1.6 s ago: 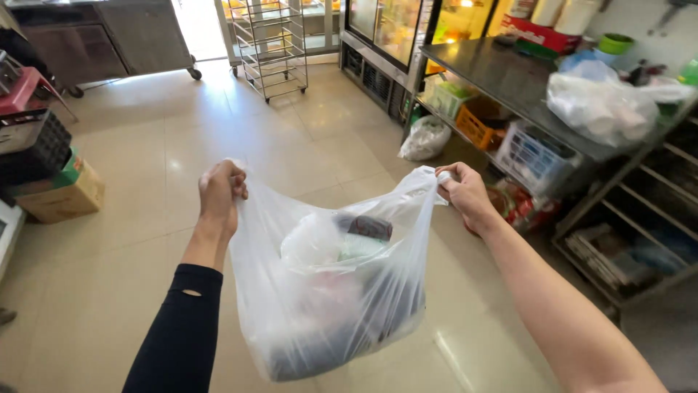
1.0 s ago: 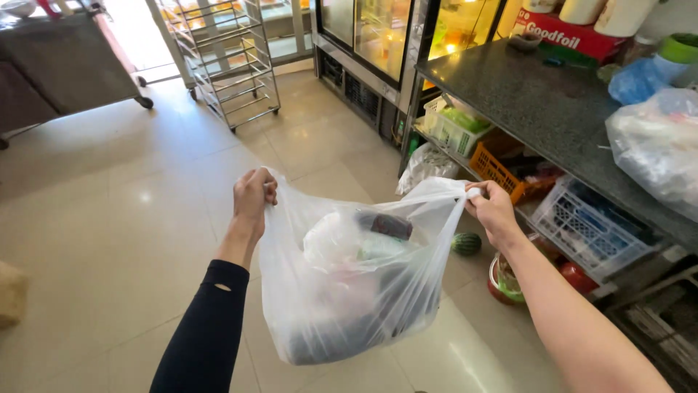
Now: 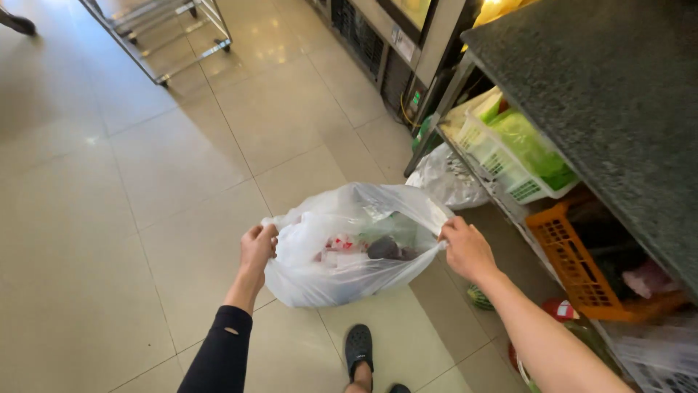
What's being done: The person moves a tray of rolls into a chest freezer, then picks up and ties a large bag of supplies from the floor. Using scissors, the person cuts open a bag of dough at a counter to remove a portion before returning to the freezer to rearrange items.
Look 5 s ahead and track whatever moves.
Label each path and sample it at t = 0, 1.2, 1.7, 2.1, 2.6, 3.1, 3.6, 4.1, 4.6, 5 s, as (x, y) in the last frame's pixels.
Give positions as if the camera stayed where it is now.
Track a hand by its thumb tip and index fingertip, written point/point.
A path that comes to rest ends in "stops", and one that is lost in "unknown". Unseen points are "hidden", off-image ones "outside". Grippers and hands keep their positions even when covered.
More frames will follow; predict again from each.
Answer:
large translucent bag of supplies: (351, 246) (384, 222) (384, 222) (384, 222) (384, 222) (384, 222) (336, 267) (355, 239) (340, 249) (351, 267)
smaller knotted bag of red and white cups: hidden outside outside outside (691, 212) (371, 156) (351, 151) (341, 216) (352, 233) (356, 242)
left hand: (273, 227)/(276, 233) outside outside outside outside (335, 160)/(332, 148) (309, 169)/(316, 164) (307, 214)/(312, 209) (387, 254)/(373, 214) (330, 229)/(298, 205)
right hand: (451, 246)/(442, 240) outside outside outside outside (506, 160)/(499, 169) (396, 228)/(405, 235) (436, 194)/(433, 189) (396, 224)/(396, 207) (375, 226)/(374, 211)

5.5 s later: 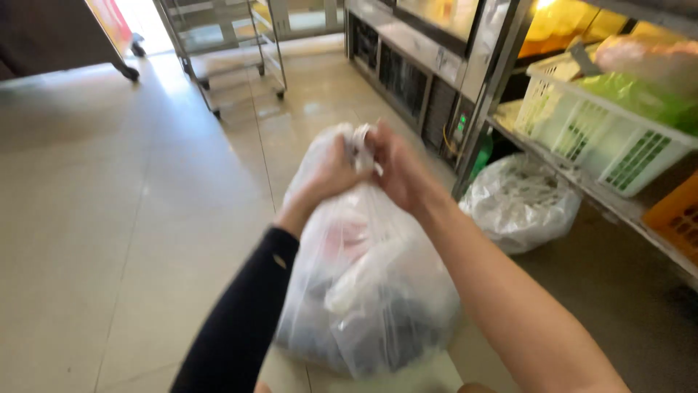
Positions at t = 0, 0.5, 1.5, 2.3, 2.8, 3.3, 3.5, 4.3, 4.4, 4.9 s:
large translucent bag of supplies: (365, 273) (377, 273) (391, 268) (372, 279) (358, 281) (343, 256) (344, 252) (365, 273) (368, 272) (370, 274)
left hand: (371, 173)/(350, 145) (347, 159)/(346, 144) (370, 193)/(376, 175) (345, 235)/(365, 226) (365, 230)/(366, 226) (357, 256)/(348, 273) (353, 287)/(341, 302) (352, 216)/(339, 215) (346, 218)/(333, 209) (389, 205)/(387, 184)
right hand: (379, 129)/(351, 139) (346, 203)/(359, 182) (372, 177)/(359, 197) (344, 246)/(342, 210) (340, 191)/(350, 203) (352, 182)/(364, 194) (355, 190)/(367, 202) (354, 223)/(342, 226) (354, 223)/(351, 232) (359, 226)/(362, 238)

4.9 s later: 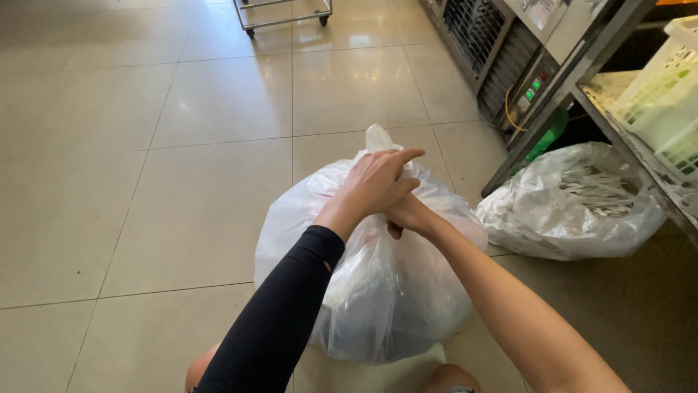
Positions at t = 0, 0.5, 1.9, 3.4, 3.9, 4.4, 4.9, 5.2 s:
large translucent bag of supplies: (371, 262) (364, 257) (364, 257) (359, 246) (381, 254) stops
left hand: (414, 181)/(418, 152) (361, 222)/(359, 231) (358, 205)/(358, 204) (400, 291)/(395, 229) (492, 377)/(518, 350) outside outside outside
right hand: (373, 195)/(375, 209) (367, 214)/(356, 193) (368, 206)/(370, 189) (501, 291)/(527, 282) outside outside outside outside

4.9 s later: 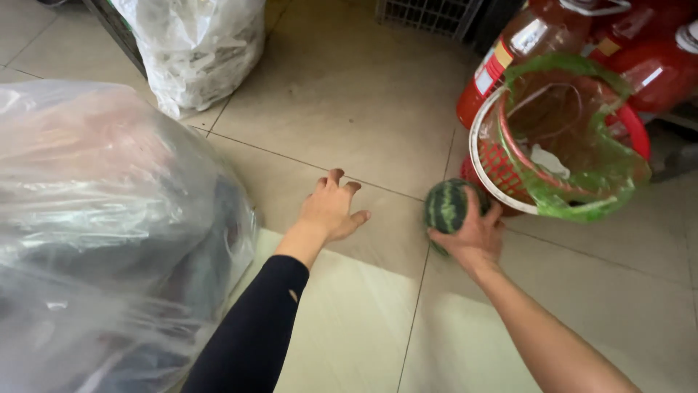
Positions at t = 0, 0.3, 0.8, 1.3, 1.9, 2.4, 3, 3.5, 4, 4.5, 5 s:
large translucent bag of supplies: (109, 235) (109, 235) (52, 269) (101, 257) (300, 146) (352, 101) (370, 115) (384, 111) (385, 119) (392, 105) (372, 109)
small striped watermelon: (456, 214) (469, 223) (454, 221) stops
open bag of white plastic spoons: (196, 50) (196, 50) (196, 50) (196, 50) (196, 50) (196, 50) (196, 50) (196, 50) (195, 27) (182, 87) (76, 212)
left hand: (366, 218)/(357, 186) (372, 215)/(363, 183) outside outside (250, 242)/(225, 232) (354, 201)/(323, 177) (224, 112)/(214, 109) (202, 55)/(126, 8) (194, 82)/(196, 80) (137, 154)/(143, 158) outside
right hand: (430, 235)/(467, 185) (444, 235)/(490, 192) (206, 202)/(219, 141) (162, 192)/(172, 183) (398, 112)/(433, 109) (374, 132)/(420, 113) (265, 75)/(261, 35) (231, 91)/(224, 26) (234, 98)/(229, 35) (249, 128)/(241, 66) (256, 149)/(253, 90)

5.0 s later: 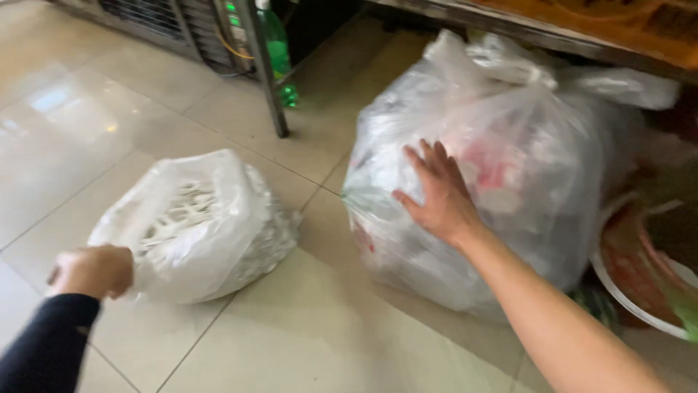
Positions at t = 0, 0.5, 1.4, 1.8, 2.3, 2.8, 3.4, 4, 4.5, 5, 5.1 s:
large translucent bag of supplies: (480, 180) (480, 174) (373, 133) (364, 120) (396, 79) (405, 74) (404, 74) (448, 59) stops
open bag of white plastic spoons: (196, 227) (200, 233) (200, 233) (200, 233) (200, 233) (200, 233) (200, 233) (200, 233) (221, 221) (346, 144) (351, 132)
left hand: (112, 292)/(114, 284) (441, 194)/(409, 169) (321, 181)/(285, 160) (388, 222)/(336, 190) (401, 126)/(360, 101) (419, 170)/(424, 141) (383, 147)/(388, 124) (278, 337)/(268, 342) (206, 299)/(208, 266) (334, 188)/(316, 173) (345, 183)/(334, 161)
right hand: (393, 203)/(403, 152) (541, 224)/(592, 239) (414, 195)/(446, 182) (431, 179)/(460, 165) (412, 230)/(436, 217) (412, 236)/(437, 219) (412, 237)/(437, 219) (335, 232)/(354, 207) (285, 229)/(308, 202) (335, 167)/(372, 137) (337, 155)/(370, 123)

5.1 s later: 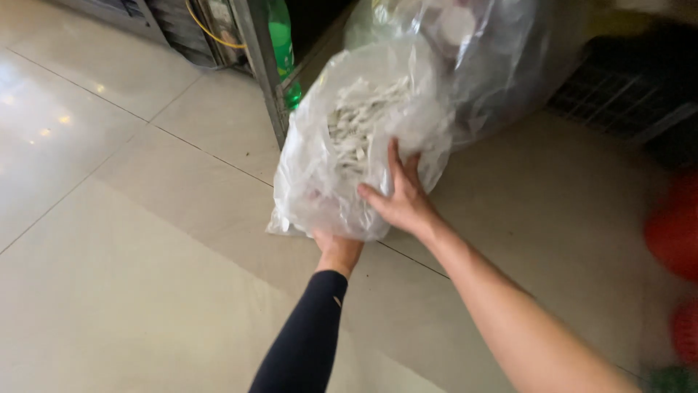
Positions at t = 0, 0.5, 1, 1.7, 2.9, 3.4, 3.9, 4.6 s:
small striped watermelon: (674, 382) hidden hidden outside (461, 130) (483, 115) (483, 115) hidden
open bag of white plastic spoons: (362, 140) (370, 99) (359, 92) (366, 86) stops
left hand: (361, 212)/(345, 182) (371, 166)/(357, 152) (360, 187)/(355, 160) (512, 284)/(519, 234) (399, 266)/(383, 202) (402, 260)/(385, 200) (569, 185)/(558, 122) unknown
right hand: (358, 188)/(397, 138) (378, 127)/(399, 77) (433, 197)/(448, 161) (677, 389)/outside (464, 118)/(487, 137) (470, 135)/(502, 137) (522, 128)/(449, 146) unknown

